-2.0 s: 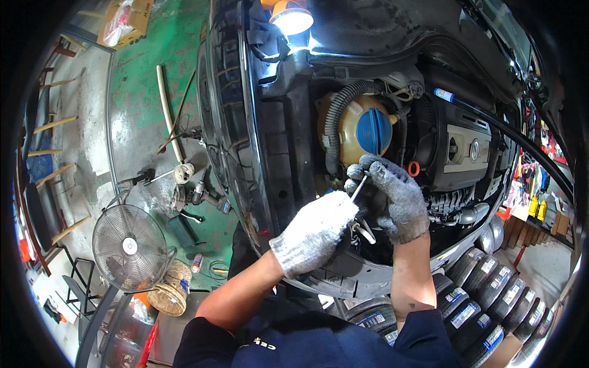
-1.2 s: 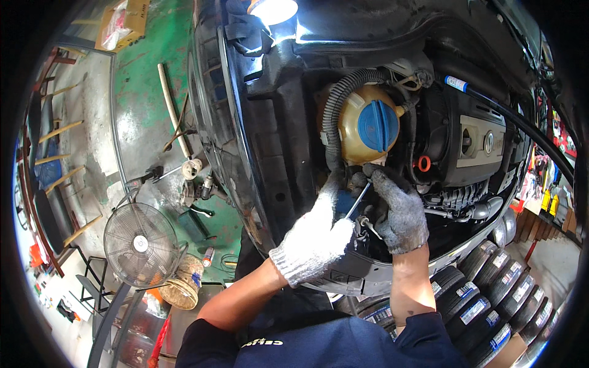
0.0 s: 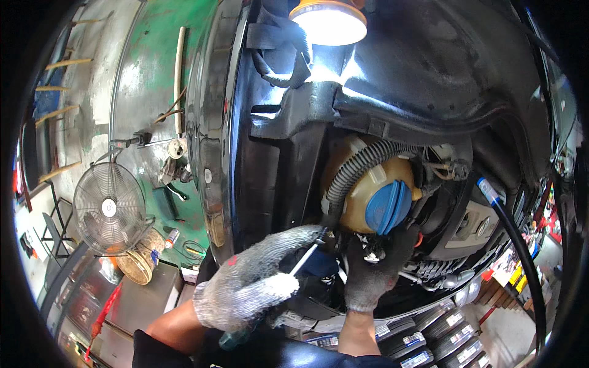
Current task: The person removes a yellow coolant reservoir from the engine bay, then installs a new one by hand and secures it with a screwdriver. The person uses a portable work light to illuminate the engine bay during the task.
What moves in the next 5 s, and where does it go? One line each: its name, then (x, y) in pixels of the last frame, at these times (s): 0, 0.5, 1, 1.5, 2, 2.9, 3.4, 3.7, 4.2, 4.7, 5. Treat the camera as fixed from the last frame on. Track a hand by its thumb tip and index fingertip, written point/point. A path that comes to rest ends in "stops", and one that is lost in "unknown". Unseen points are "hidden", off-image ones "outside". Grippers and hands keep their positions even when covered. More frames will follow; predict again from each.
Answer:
green-handled screwdriver: (292, 273) (300, 264) (303, 262) (311, 265) (295, 274) (274, 291) (262, 333) (258, 302) (290, 273) (311, 224) (350, 206)
yellow coolant reservoir with blue cap: (374, 192) (371, 193) (371, 191) (370, 191) (368, 183) (366, 175) (378, 197) (378, 197) (378, 197) (377, 189) (378, 188)
black corrugated hose: (354, 167) (354, 167) (354, 167) (354, 167) (354, 167) (354, 167) (354, 167) (354, 167) (354, 167) (354, 167) (408, 166)
left hand: (300, 284)/(309, 231) (307, 269)/(311, 229) (309, 268)/(313, 229) (317, 271)/(317, 227) (309, 285)/(307, 221) (302, 279)/(298, 216) (308, 308)/(322, 254) (285, 277)/(302, 221) (309, 231)/(328, 155) (361, 170)/(388, 115) (388, 163)/(407, 106)
right hand: (360, 241)/(407, 226) (337, 233)/(356, 214) (334, 230)/(355, 216) (333, 223)/(357, 214) (323, 208)/(367, 204) (325, 208)/(371, 192) (327, 268)/(342, 247) (395, 216)/(424, 201) (381, 207)/(426, 194) (335, 208)/(408, 204) (335, 205)/(404, 201)

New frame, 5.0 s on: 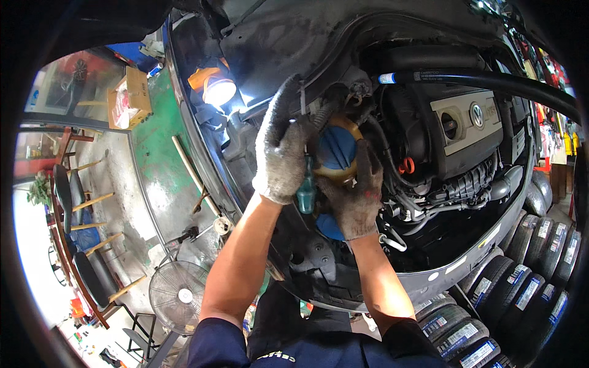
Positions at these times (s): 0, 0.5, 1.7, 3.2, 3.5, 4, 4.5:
green-handled screwdriver: (306, 166) (276, 191) hidden (248, 152) (255, 145) hidden hidden
yellow coolant reservoir with blue cap: (336, 148) (330, 151) (321, 146) (327, 145) (326, 146) (319, 160) (319, 160)
black corrugated hose: (318, 118) (311, 141) (354, 129) (318, 146) stops
left hand: (301, 126)/(292, 90) (289, 162)/(291, 123) (337, 191)/(328, 137) (270, 141)/(271, 148) (281, 140)/(282, 147) (294, 117)/(297, 125) (299, 113)/(302, 93)
right hand: (321, 180)/(364, 143) (321, 181)/(364, 141) (343, 171)/(364, 150) (307, 164)/(366, 158) (300, 162)/(368, 159) (308, 165)/(320, 123) (287, 127)/(292, 97)

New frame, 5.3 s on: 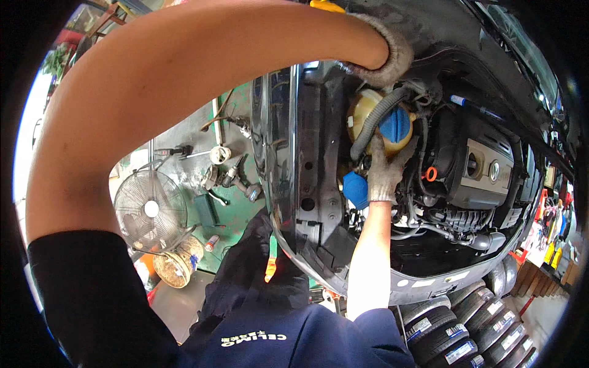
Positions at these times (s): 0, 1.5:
left hand: (373, 82)/(373, 69) (342, 68)/(350, 68)
right hand: (371, 138)/(413, 137) (353, 121)/(406, 128)

